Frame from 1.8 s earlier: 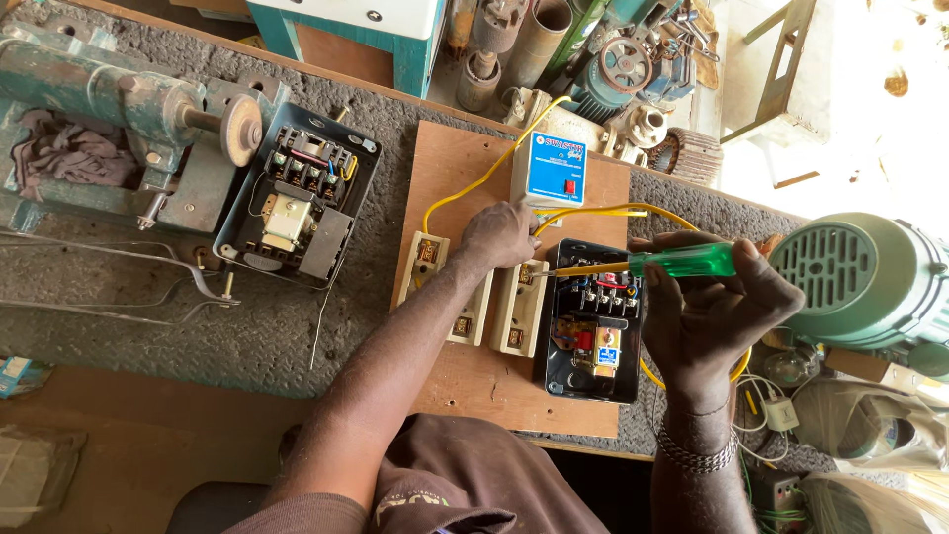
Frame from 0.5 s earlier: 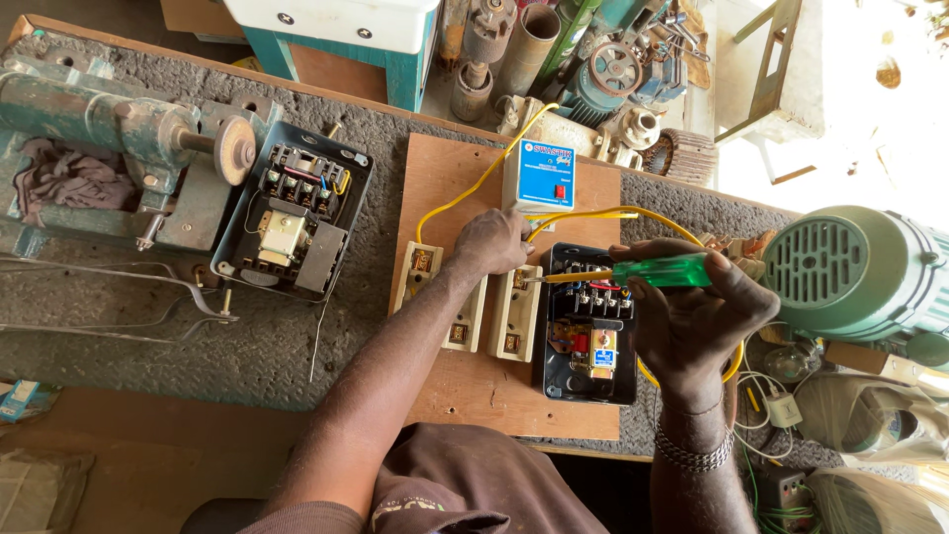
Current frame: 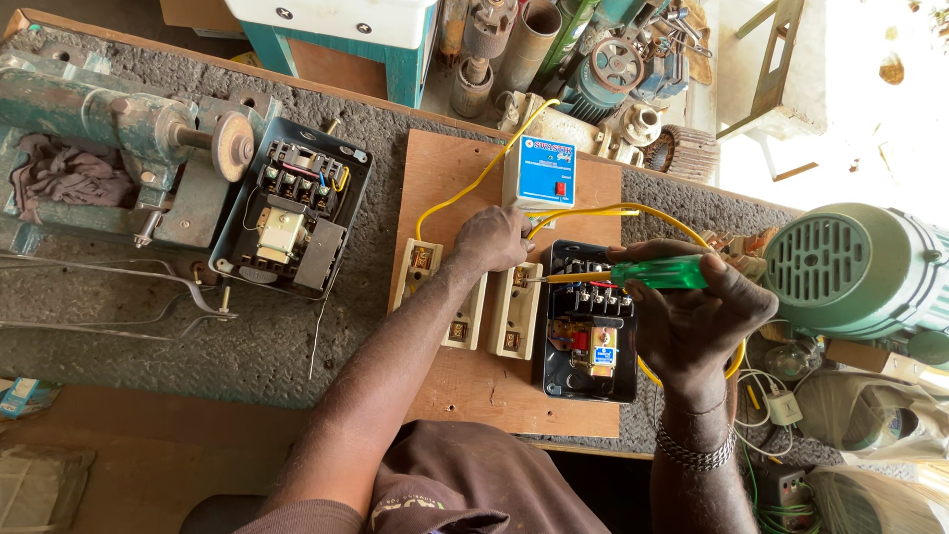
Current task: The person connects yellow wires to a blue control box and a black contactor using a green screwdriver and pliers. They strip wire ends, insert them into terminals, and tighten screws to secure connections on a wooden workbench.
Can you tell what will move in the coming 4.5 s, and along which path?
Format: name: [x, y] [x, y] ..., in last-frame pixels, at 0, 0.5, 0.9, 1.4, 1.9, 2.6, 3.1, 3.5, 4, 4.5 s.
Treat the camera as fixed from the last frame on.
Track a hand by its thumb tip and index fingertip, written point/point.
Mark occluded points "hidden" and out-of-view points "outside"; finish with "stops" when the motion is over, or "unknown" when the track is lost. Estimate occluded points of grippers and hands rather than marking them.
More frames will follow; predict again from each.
green-handled screwdriver: [617, 274] [608, 285] [604, 279] [605, 248] [607, 245] [597, 246] [593, 245] [594, 281] [575, 269] [559, 259]
long yellow wire: [700, 240] [710, 252] [714, 257] [707, 269] [702, 284] [707, 286] [710, 288] [715, 293] [709, 286] [710, 276]
left hand: [538, 249]/[530, 234] [537, 250]/[529, 235] [537, 249]/[528, 236] [534, 243]/[528, 230] [528, 245]/[516, 235] [524, 247]/[514, 237] [524, 247]/[513, 237] [526, 249]/[514, 234] [512, 244]/[508, 239] [515, 249]/[508, 240]
right hand: [634, 278]/[704, 266] [618, 295]/[687, 277] [595, 284]/[694, 255] [608, 258]/[667, 225] [589, 247]/[658, 212] [582, 237]/[638, 206] [577, 240]/[639, 212] [598, 265]/[614, 256] [601, 261]/[580, 280] [655, 243]/[620, 273]

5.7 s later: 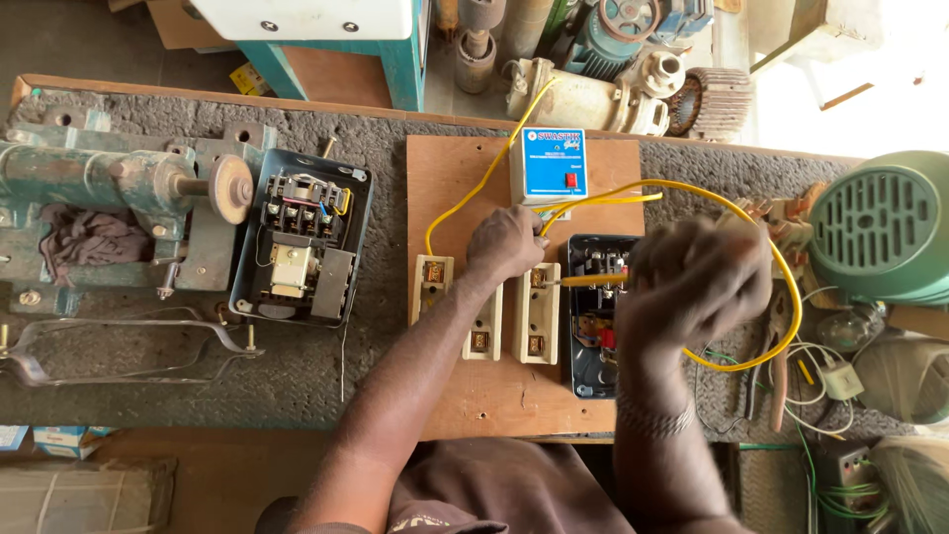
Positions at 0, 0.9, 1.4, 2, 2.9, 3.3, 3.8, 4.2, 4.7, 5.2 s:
green-handled screwdriver: [617, 277] [610, 276] [625, 286] [618, 273] [606, 267] [596, 249] [573, 260] [586, 273] [584, 280] [573, 269]
long yellow wire: [759, 225] [761, 230] [773, 236] [764, 252] [761, 238] [759, 232] [761, 226] [767, 224] [761, 230] [760, 233]
medium yellow wire: [586, 203] [583, 206] [581, 206] [574, 205] [570, 202] [558, 205] [554, 208] [575, 203] [576, 203] [568, 203]
right hand: [732, 249]/[681, 260] [708, 263]/[657, 276] [754, 299]/[691, 285] [731, 275]/[674, 269] [686, 242]/[638, 255] [671, 207]/[636, 237] [667, 231]/[641, 252] [666, 264]/[628, 273] [655, 256]/[616, 274] [637, 245]/[604, 270]

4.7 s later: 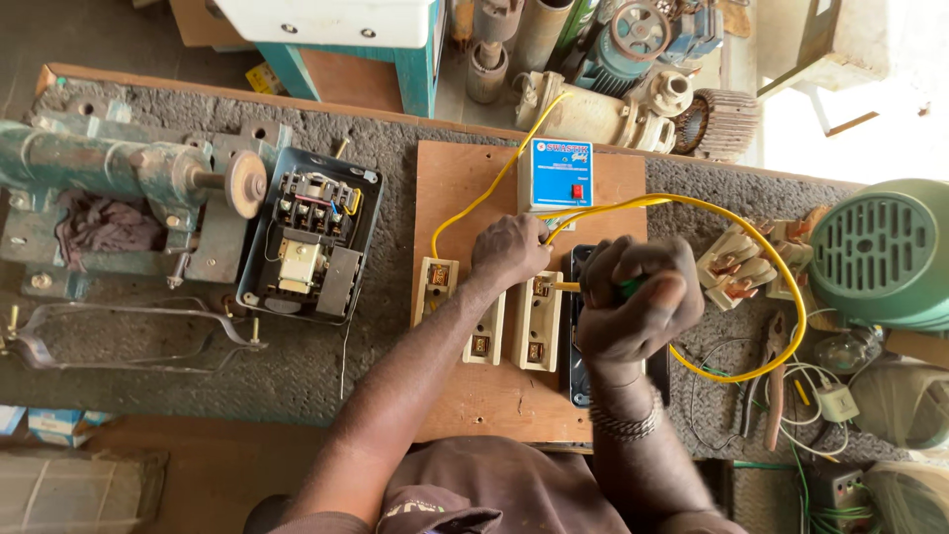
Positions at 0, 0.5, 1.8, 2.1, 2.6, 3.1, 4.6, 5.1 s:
green-handled screwdriver: [590, 286] [579, 277] [675, 364] stops
long yellow wire: [768, 246] [767, 249] [804, 292] [790, 268] [788, 256] [774, 237] [808, 266] [828, 283]
medium yellow wire: [584, 211] [576, 211] [552, 192] [548, 178] [539, 159] [537, 153] [549, 163] [549, 163]
left hand: [552, 247]/[550, 234] [554, 249]/[548, 234] [584, 258]/[573, 248] [558, 243]/[546, 235] [547, 240]/[532, 224] [544, 239]/[530, 221] [679, 235]/[678, 217] [690, 233]/[682, 229]
right hand: [666, 260]/[625, 279] [647, 250]/[611, 275] [607, 255]/[628, 245] [635, 250]/[638, 242] [672, 246]/[678, 239] [672, 239]/[669, 223] [693, 231]/[696, 223] [837, 308]/[850, 287]

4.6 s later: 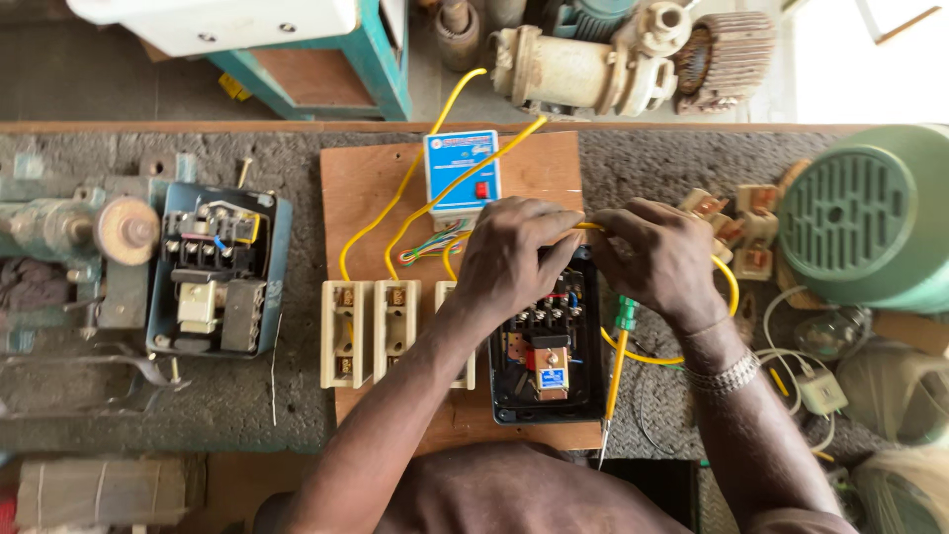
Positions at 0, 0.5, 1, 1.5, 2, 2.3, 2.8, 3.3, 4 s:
pliers: [726, 407] [726, 407] [752, 376] [682, 355] [621, 247] [626, 244] [625, 238] [617, 237] [618, 237]
long yellow wire: [721, 267] [736, 280] [735, 285] [739, 270] [725, 232] [717, 221] [722, 224] [725, 232] [728, 229]
left hand: [573, 241]/[570, 220] [589, 237]/[582, 232] [582, 239]/[574, 231] [585, 217]/[579, 210] [584, 200]/[575, 199] [585, 200]/[572, 198] [581, 199]/[573, 197] [591, 211]/[580, 210] [600, 219]/[589, 211]
right hand: [594, 233]/[597, 223] [753, 319]/[764, 294] [706, 385]/[750, 354] [661, 417]/[651, 379] [612, 321]/[592, 270] [618, 311]/[597, 269] [621, 278]/[621, 265] [618, 275]/[591, 287] [598, 270]/[600, 308]

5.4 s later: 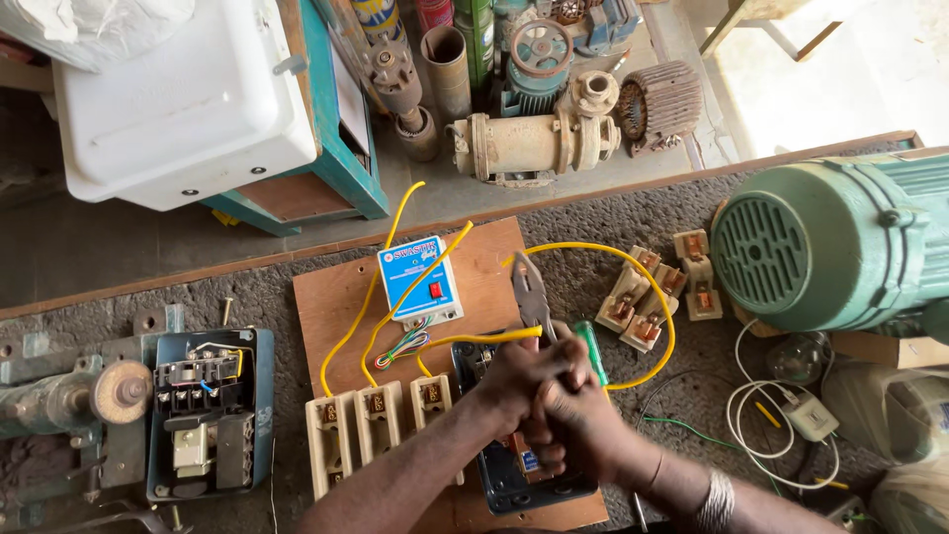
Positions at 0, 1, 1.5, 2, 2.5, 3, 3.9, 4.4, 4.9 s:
pliers: [535, 311] [691, 391] [664, 436] [664, 436] [664, 436] [664, 436] [626, 388] [500, 351] [498, 348]
long yellow wire: [657, 289] [874, 316] outside hidden hidden hidden hidden hidden hidden
short yellow wire: [467, 338] [467, 338] [467, 338] [467, 338] [467, 338] [467, 338] [487, 358] [444, 328] [445, 342]
left hand: [578, 356]/[574, 363] [645, 320]/[628, 319] outside outside outside outside [493, 379]/[501, 363] [455, 325]/[460, 314] [467, 333]/[460, 324]
right hand: [551, 384]/[540, 369] [670, 449]/[722, 423] outside outside [589, 513]/[619, 493] [637, 399]/[653, 389] [628, 486]/[603, 426] [542, 440]/[505, 371] [539, 432]/[503, 360]

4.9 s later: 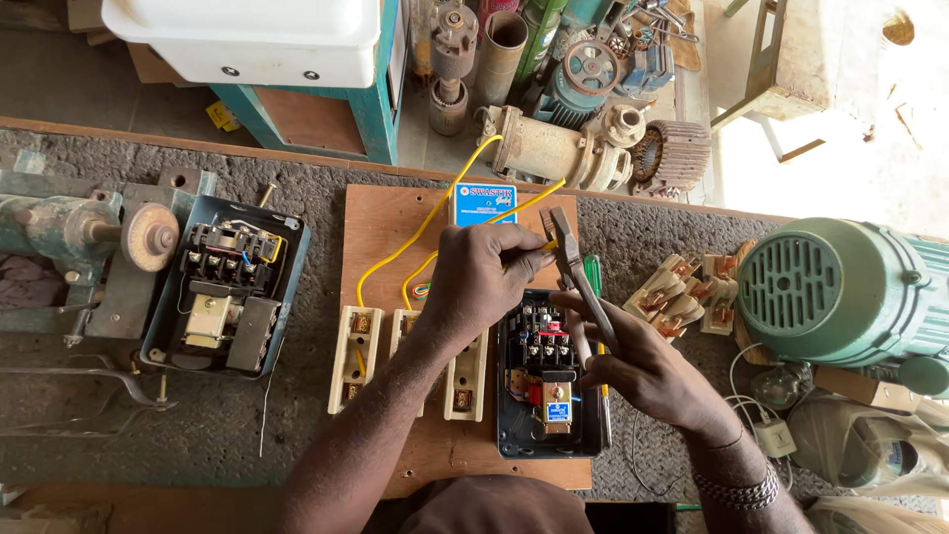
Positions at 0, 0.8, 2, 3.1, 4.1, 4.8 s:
pliers: [575, 276] [564, 265] [566, 257] [581, 279] [564, 251] [557, 273]
short yellow wire: [501, 267] [496, 262] [493, 261] [498, 272] [503, 239] [488, 283]
left hand: [550, 253]/[543, 245] [540, 246]/[533, 237] [540, 247]/[538, 250] [549, 272]/[542, 279] [580, 246]/[529, 256] [535, 282]/[540, 293]
right hand: [589, 365]/[564, 294] [592, 317]/[569, 296] [589, 299]/[578, 290] [605, 290]/[586, 276] [538, 307]/[529, 267] [567, 280]/[558, 261]

